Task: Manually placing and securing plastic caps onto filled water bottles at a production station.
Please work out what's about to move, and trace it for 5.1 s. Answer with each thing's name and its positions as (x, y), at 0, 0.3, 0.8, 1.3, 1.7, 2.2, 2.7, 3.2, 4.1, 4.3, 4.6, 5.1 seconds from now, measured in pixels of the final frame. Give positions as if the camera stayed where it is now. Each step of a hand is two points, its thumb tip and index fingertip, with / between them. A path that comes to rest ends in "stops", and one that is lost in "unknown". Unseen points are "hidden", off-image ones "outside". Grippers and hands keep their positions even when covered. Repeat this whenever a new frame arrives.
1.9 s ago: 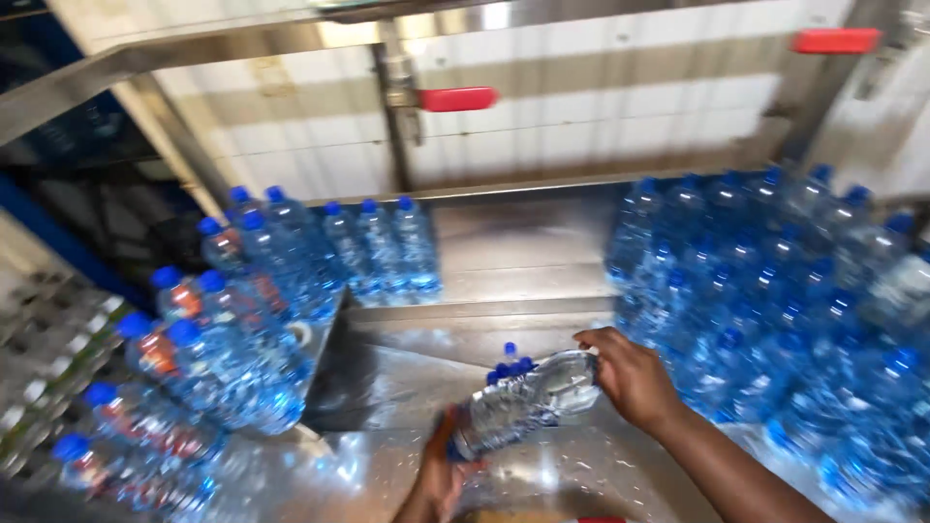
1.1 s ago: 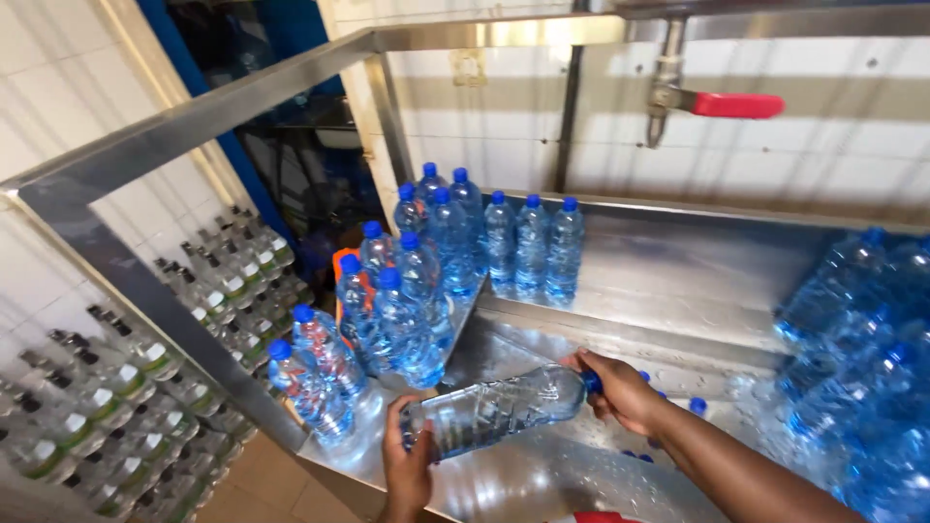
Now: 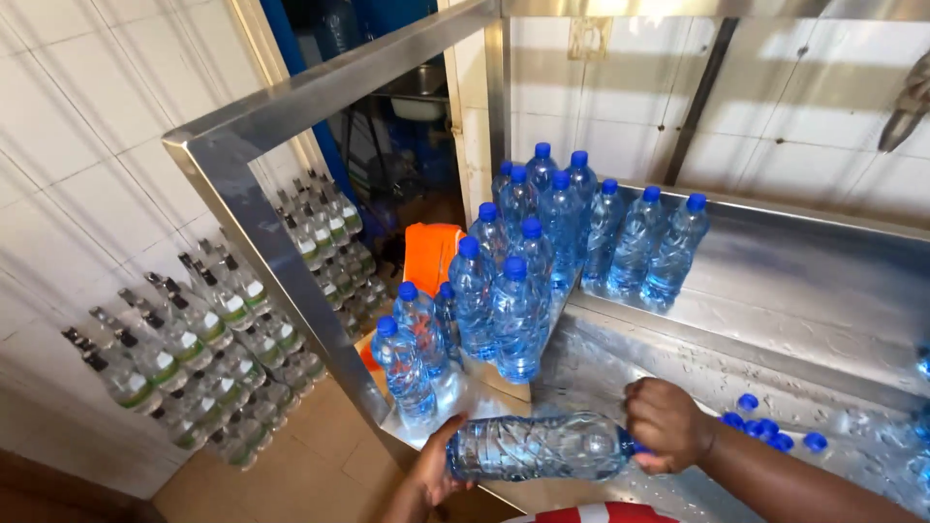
clear plastic water bottle: (538, 447) (538, 439) (464, 393) (450, 376) stops
clear plastic water bottle: hidden hidden hidden hidden hidden outside outside (779, 477) (665, 447) (639, 448) (584, 477) (486, 449)
blue plastic bottle cap: (631, 440) (628, 435) (456, 349) (436, 330) stops
blue plastic bottle cap: hidden hidden hidden hidden hidden hidden hidden outside (790, 420) (741, 427) (687, 456) hidden
left hand: (461, 417)/(478, 431) (500, 467)/(487, 408) (487, 427)/(452, 405) (460, 405)/(435, 409) (468, 433)/(465, 446) (591, 450)/(587, 447) (675, 470)/(674, 473) (646, 430)/(677, 447) (562, 434)/(583, 436) (555, 442)/(559, 448) (507, 459)/(522, 480) (489, 496)/(433, 452)
right hand: (635, 438)/(636, 432) (624, 404)/(611, 416) (449, 365)/(457, 348) (625, 470)/(615, 461) (742, 494)/(746, 484) outside outside outside/(926, 487) (771, 402)/(733, 398) (721, 402)/(710, 424) (674, 423)/(668, 424) (529, 381)/(562, 412)

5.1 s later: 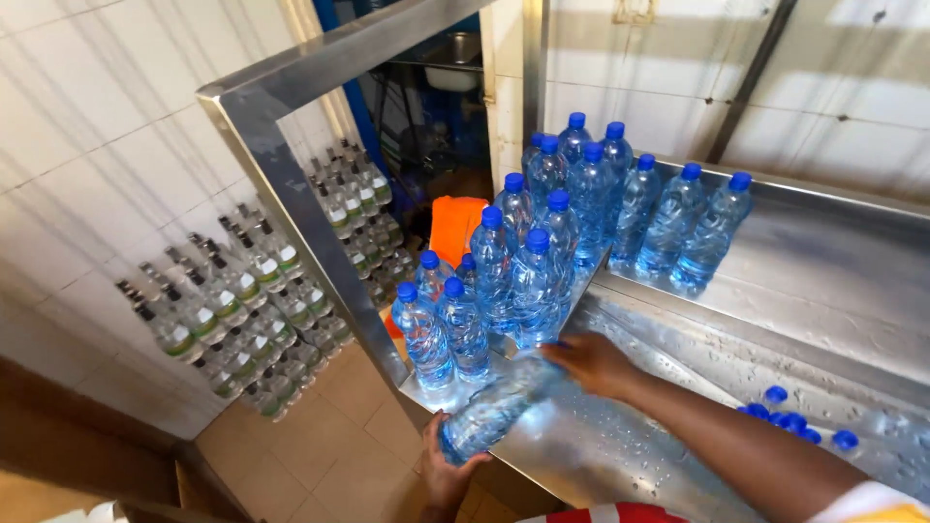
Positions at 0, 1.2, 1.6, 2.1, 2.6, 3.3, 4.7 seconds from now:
clear plastic water bottle: (494, 408) (425, 371) stops
clear plastic water bottle: hidden hidden outside outside outside (721, 454) (505, 415)
blue plastic bottle cap: hidden hidden (874, 492) hidden hidden (912, 481) (531, 369)
left hand: (494, 453)/(443, 408) (546, 455)/(531, 426) (710, 456)/(714, 462) (826, 491)/(823, 496) (723, 468)/(721, 467) (624, 425)/(615, 420) (513, 446)/(477, 410)
right hand: (540, 346)/(570, 379) (697, 435)/(694, 435) (820, 477)/(807, 456) outside outside (864, 437)/(829, 419) (519, 374)/(532, 379)

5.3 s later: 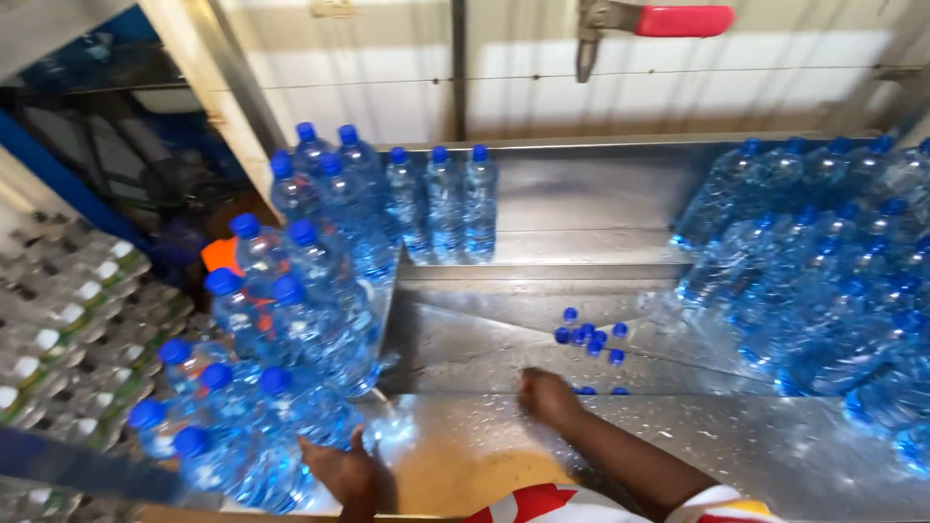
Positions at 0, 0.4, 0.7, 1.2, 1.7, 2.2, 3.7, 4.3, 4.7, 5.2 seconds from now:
clear plastic water bottle: hidden hidden (692, 301) (690, 272) (595, 372) (508, 385) (327, 484) (314, 470) stops
blue plastic bottle cap: hidden hidden hidden hidden (687, 326) (575, 319) (277, 464) (273, 441) stops
left hand: (361, 429)/(299, 436) (353, 436)/(308, 464) (409, 417)/(387, 426) (470, 409)/(455, 414) (494, 380)/(522, 383) (426, 419)/(432, 415) (377, 465)/(307, 479) (361, 481)/(305, 484) (431, 464)/(393, 465) (485, 457)/(457, 454)
right hand: (527, 389)/(523, 389) (594, 361)/(597, 352) (675, 270)/(678, 278) (698, 227)/(699, 222) (661, 303)/(640, 306) (569, 318)/(562, 316) (278, 465)/(325, 442) (532, 347)/(538, 342) (620, 263)/(605, 280) (704, 156)/(704, 142)

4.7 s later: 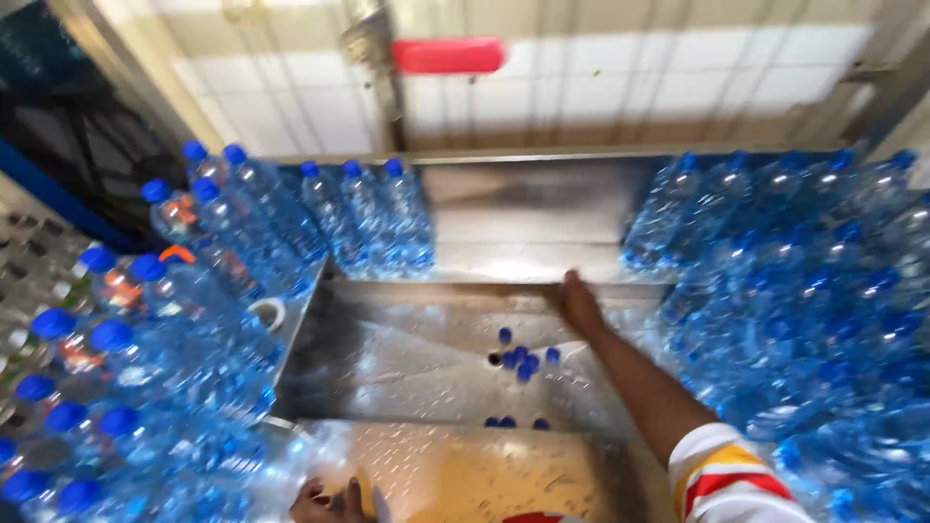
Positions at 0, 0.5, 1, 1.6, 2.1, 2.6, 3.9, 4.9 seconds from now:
clear plastic water bottle: (660, 215) (661, 212) (649, 230) (503, 409) (471, 427) (411, 439) (249, 449) (249, 449)
blue plastic bottle cap: hidden hidden hidden (570, 349) (539, 360) (488, 362) (181, 425) (181, 425)
left hand: (353, 481)/(314, 480) (412, 475)/(386, 470) (429, 455)/(412, 455) (423, 424)/(416, 421) (405, 445)/(386, 434) (371, 489)/(338, 448) (336, 463)/(299, 483) (518, 394)/(504, 388)
right hand: (570, 275)/(558, 291) (664, 161)/(666, 144) (630, 187)/(629, 182) (547, 334)/(538, 330) (514, 323)/(511, 330) (485, 331)/(503, 357) (520, 411)/(526, 403) (785, 340)/(797, 324)

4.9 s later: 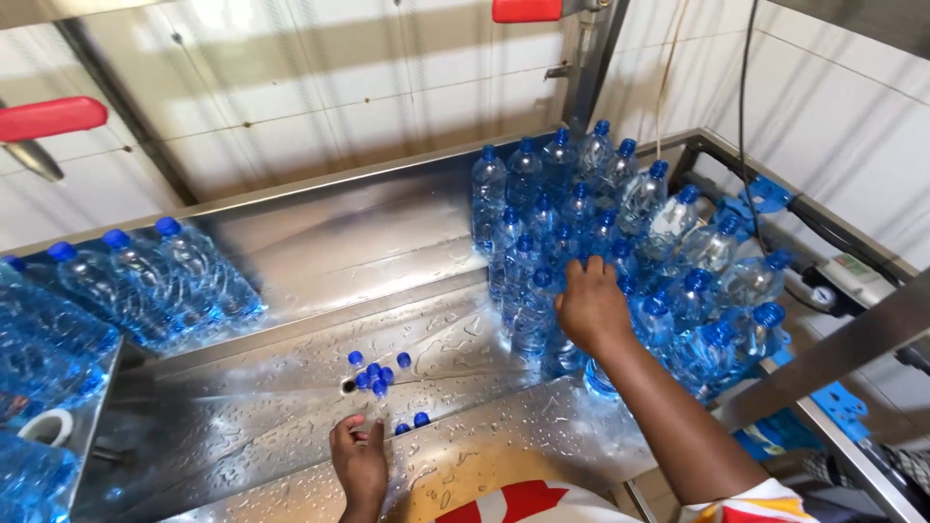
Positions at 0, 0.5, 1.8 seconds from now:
clear plastic water bottle: (603, 363) (599, 357) (402, 420)
left hand: (376, 419)/(363, 418) (361, 434)/(353, 435) (431, 420)/(383, 383)
right hand: (565, 293)/(571, 278) (563, 304)/(575, 287) (325, 426)/(342, 392)

